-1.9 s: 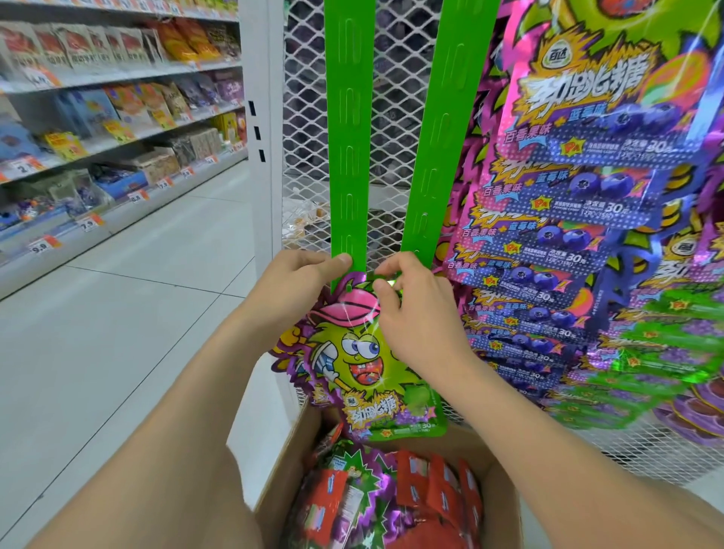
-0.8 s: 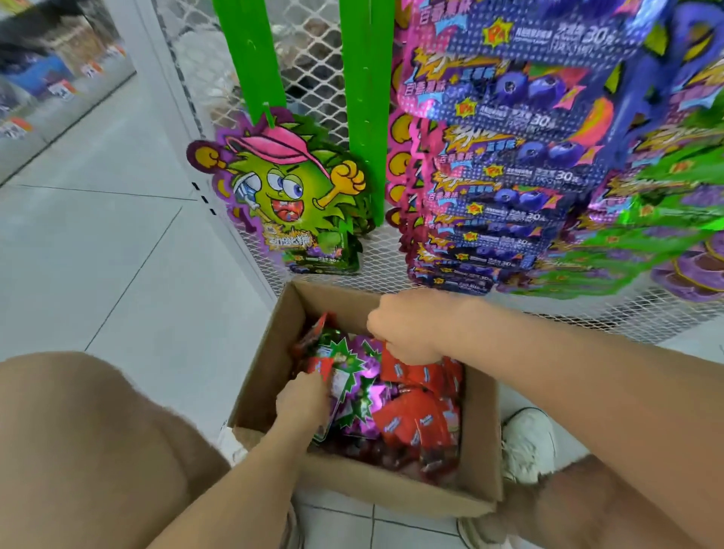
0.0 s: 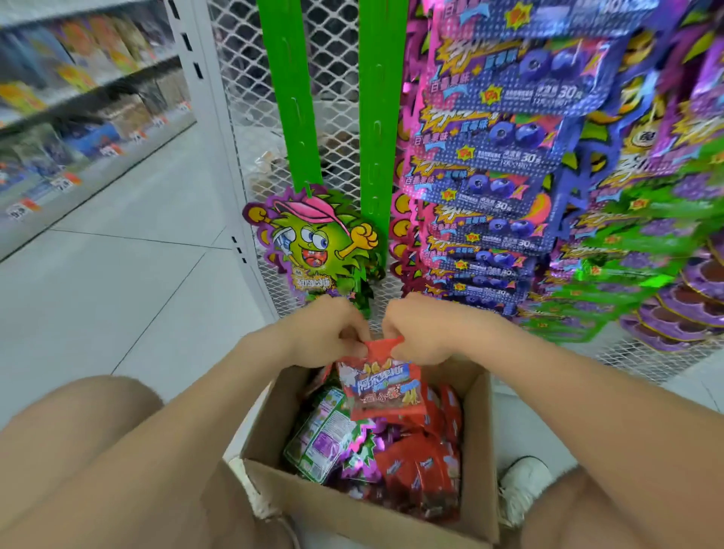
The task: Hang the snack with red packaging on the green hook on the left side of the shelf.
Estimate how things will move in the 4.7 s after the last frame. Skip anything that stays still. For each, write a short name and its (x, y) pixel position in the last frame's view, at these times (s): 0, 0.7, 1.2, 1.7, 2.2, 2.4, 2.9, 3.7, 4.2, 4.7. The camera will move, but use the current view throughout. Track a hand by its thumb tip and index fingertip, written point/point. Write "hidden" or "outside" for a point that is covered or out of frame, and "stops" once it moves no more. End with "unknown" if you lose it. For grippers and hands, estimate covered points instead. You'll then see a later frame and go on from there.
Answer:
red candy packet: (382, 385) (414, 349) (417, 367) (388, 339) (386, 348) (390, 349) (383, 351) (384, 302) stops
red candy packet: hidden hidden hidden hidden hidden hidden hidden hidden (408, 470) (406, 441)
green hanging hook strip: (380, 113) (388, 71) (386, 105) (387, 103) (374, 121) (380, 123) (387, 126) (397, 195) stops
left hand: (361, 350)/(363, 352) (417, 192)/(374, 181) (384, 271)/(369, 283) (374, 282)/(349, 309) (374, 276)/(356, 302) (376, 281)/(361, 307) (369, 304)/(368, 304) (396, 398)/(379, 401) (397, 458)/(396, 447) (406, 428)/(397, 431)
right hand: (398, 351)/(418, 344) (427, 318)/(436, 308) (423, 337)/(421, 342) (386, 296)/(394, 304) (382, 300)/(399, 306) (397, 308)/(422, 305) (385, 306)/(399, 326) (436, 381)/(438, 380) (458, 392)/(466, 389) (446, 395)/(454, 378)

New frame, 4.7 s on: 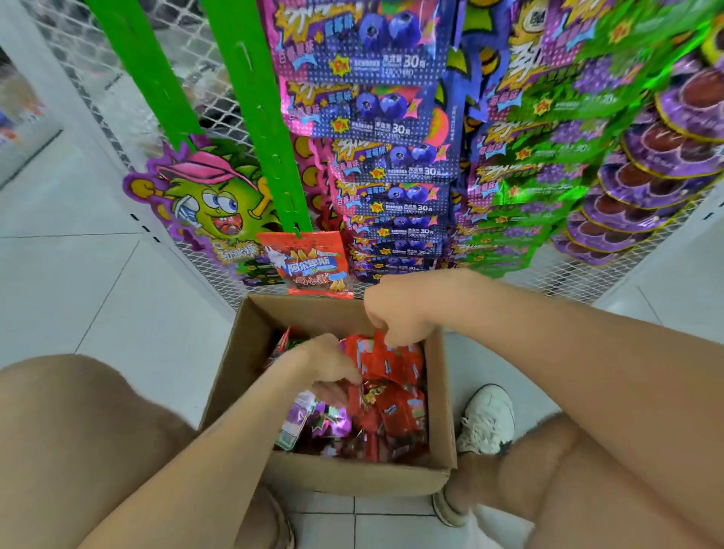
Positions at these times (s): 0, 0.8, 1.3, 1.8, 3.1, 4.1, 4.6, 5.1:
red candy packet: (356, 396) (324, 271) (310, 250) (298, 259) (314, 272) (289, 254) stops
red candy packet: hidden hidden hidden hidden hidden hidden (377, 421) (380, 380)
green hanging hook strip: (258, 108) outside outside outside (241, 3) (255, 113) stops
left hand: (355, 383)/(347, 388) (275, 195)/(274, 176) (275, 172)/(278, 203) (263, 169)/(255, 225) (272, 198)/(270, 230) (345, 338)/(332, 330) (380, 405)/(374, 403) (383, 375)/(381, 377)
right hand: (382, 346)/(392, 327) (327, 236)/(344, 253) (314, 202)/(338, 231) (300, 207)/(327, 242) (276, 202)/(302, 235) (364, 333)/(362, 324) (393, 326)/(396, 315) (402, 303)/(410, 304)

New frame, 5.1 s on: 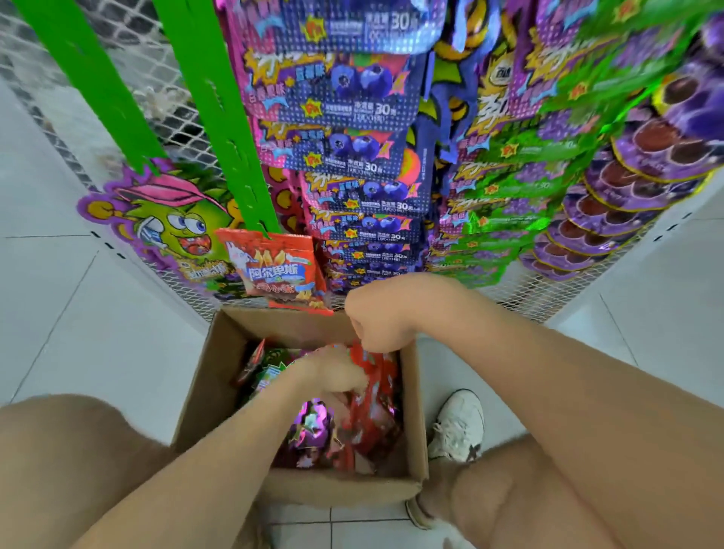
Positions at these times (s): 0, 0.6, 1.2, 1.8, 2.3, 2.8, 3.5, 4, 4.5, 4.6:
red candy packet: (356, 396) (310, 327) (270, 251) (259, 256) (275, 272) (249, 276) (261, 251) stops
green monster candy packet: (271, 371) (271, 371) (271, 371) (271, 371) (271, 371) (271, 371) (271, 371) (267, 403) (296, 400) (294, 378)
green hanging hook strip: (222, 113) (222, 113) outside outside outside outside (226, 130) stops
left hand: (359, 393)/(357, 394) (300, 234)/(300, 265) (226, 156)/(231, 197) (233, 180)/(227, 223) (221, 180)/(220, 214) (230, 234)/(224, 240) (288, 293)/(264, 308) (307, 412)/(284, 384) (270, 384)/(274, 375) (264, 371)/(267, 360)
right hand: (377, 328)/(384, 332) (313, 319)/(339, 287) (266, 197)/(288, 221) (250, 189)/(263, 222) (262, 220)/(305, 240) (268, 233)/(303, 256) (324, 290)/(355, 298) (332, 337)/(365, 338) (328, 345)/(346, 348) (324, 353)/(337, 344)

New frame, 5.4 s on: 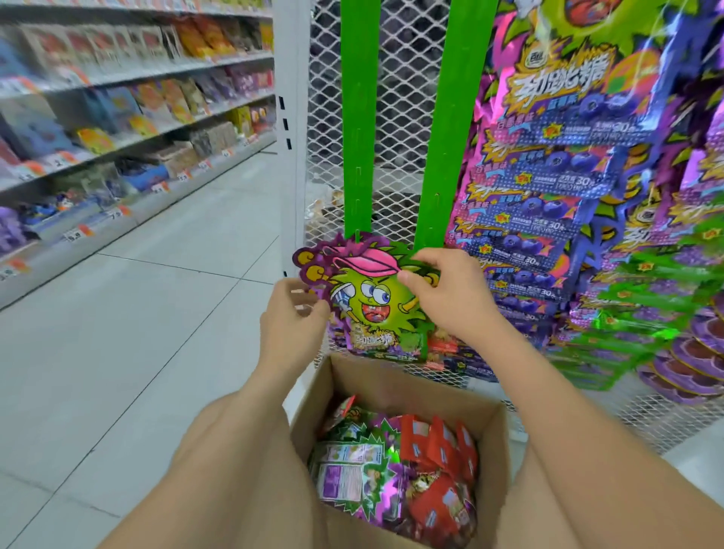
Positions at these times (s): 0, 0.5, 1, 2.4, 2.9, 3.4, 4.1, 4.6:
green monster candy packet: (371, 300) (382, 270) (361, 278) (351, 265) (351, 265) (351, 265) hidden hidden
green monster candy packet: (353, 473) (353, 473) (353, 473) (353, 473) (348, 455) (375, 422) (361, 274) (361, 240)
left hand: (325, 301)/(319, 285) (355, 207)/(353, 184) (349, 198)/(366, 223) (368, 466)/(357, 453) (385, 503)/(362, 444) (361, 400)/(359, 391) (324, 209)/(336, 176) (352, 154)/(351, 191)
right hand: (398, 272)/(403, 271) (407, 236)/(408, 230) (387, 207)/(396, 244) (405, 381)/(413, 387) unknown

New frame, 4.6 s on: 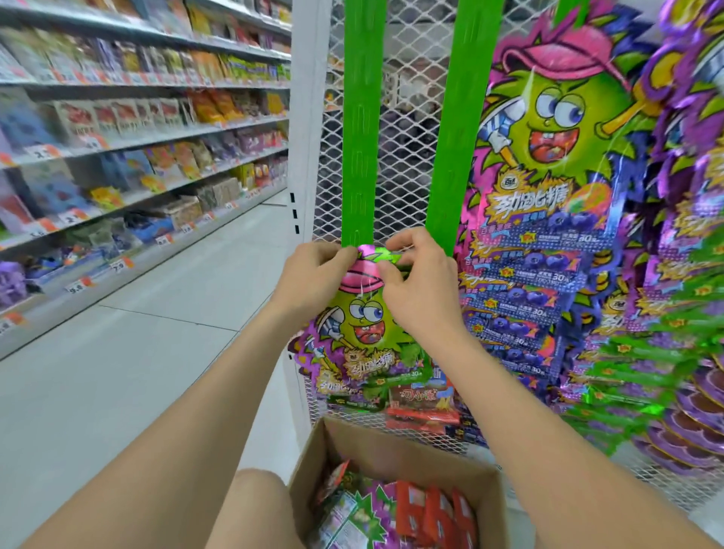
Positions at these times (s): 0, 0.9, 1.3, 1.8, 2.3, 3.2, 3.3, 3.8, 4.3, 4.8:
green monster candy packet: (362, 323) (353, 335) (345, 315) stops
red candy packet: (333, 482) (333, 482) (338, 476) (344, 468) (372, 505) (414, 443) (412, 425) (433, 384) (438, 372) (425, 379)
green hanging hook strip: (460, 122) (460, 122) (460, 122) (460, 122) (460, 122) (460, 122) (460, 122) (468, 210) (468, 205) (454, 208)
left hand: (354, 247)/(354, 276) (339, 301)/(339, 256) (360, 471)/(349, 462) (344, 496)/(331, 482) (369, 494)/(356, 494) (389, 421)/(381, 436) (395, 405)/(385, 421) (399, 313)/(405, 288) (430, 300)/(401, 327) (421, 318)/(400, 342)
right hand: (378, 262)/(388, 247) (394, 310)/(390, 301) (396, 427)/(390, 432) (398, 444)/(399, 443) (432, 434)/(437, 439) (423, 417)/(423, 399) (419, 399)/(433, 371) (454, 365)/(454, 351) (451, 335)/(455, 339) (441, 341)/(451, 346)

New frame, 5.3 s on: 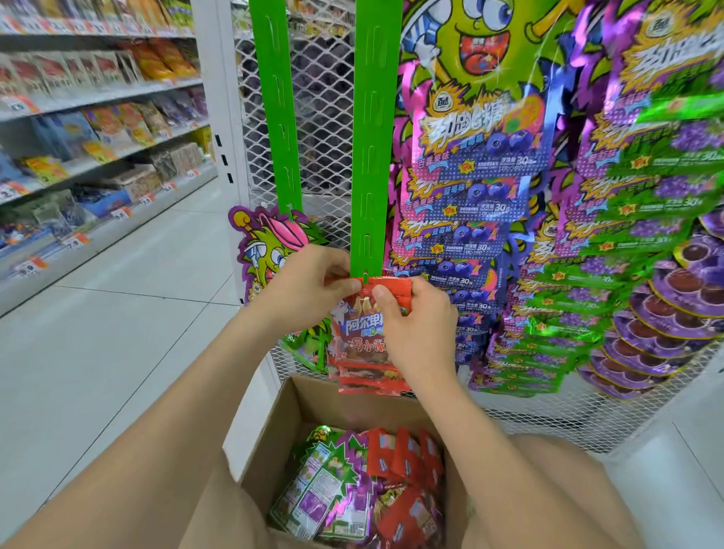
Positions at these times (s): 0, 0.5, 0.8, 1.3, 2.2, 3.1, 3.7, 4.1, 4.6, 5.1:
red candy packet: (369, 326) (364, 313) (368, 341) stops
red candy packet: (408, 517) (408, 517) (408, 517) (412, 519) (373, 394) (370, 276) (374, 296) (370, 298) (372, 297) (363, 277)
green hanging hook strip: (373, 136) (371, 152) (371, 152) (371, 152) (371, 152) (384, 101) (380, 111) (384, 121) (379, 125) (379, 125)
left hand: (359, 283)/(350, 291) (346, 291)/(343, 262) (356, 401)/(360, 400) (401, 523)/(389, 518) (358, 329)/(356, 358) (372, 212)/(375, 240) (371, 218)/(365, 256) (364, 258)/(374, 254) (366, 253)/(369, 249) (392, 432)/(374, 446)
right hand: (379, 283)/(390, 303) (385, 326)/(389, 326) (413, 421)/(420, 419) (417, 400)/(422, 401) (387, 388)/(383, 369) (390, 233)/(408, 281) (391, 255)/(407, 303) (392, 261)/(398, 301) (393, 267)/(411, 277) (427, 410)/(433, 417)

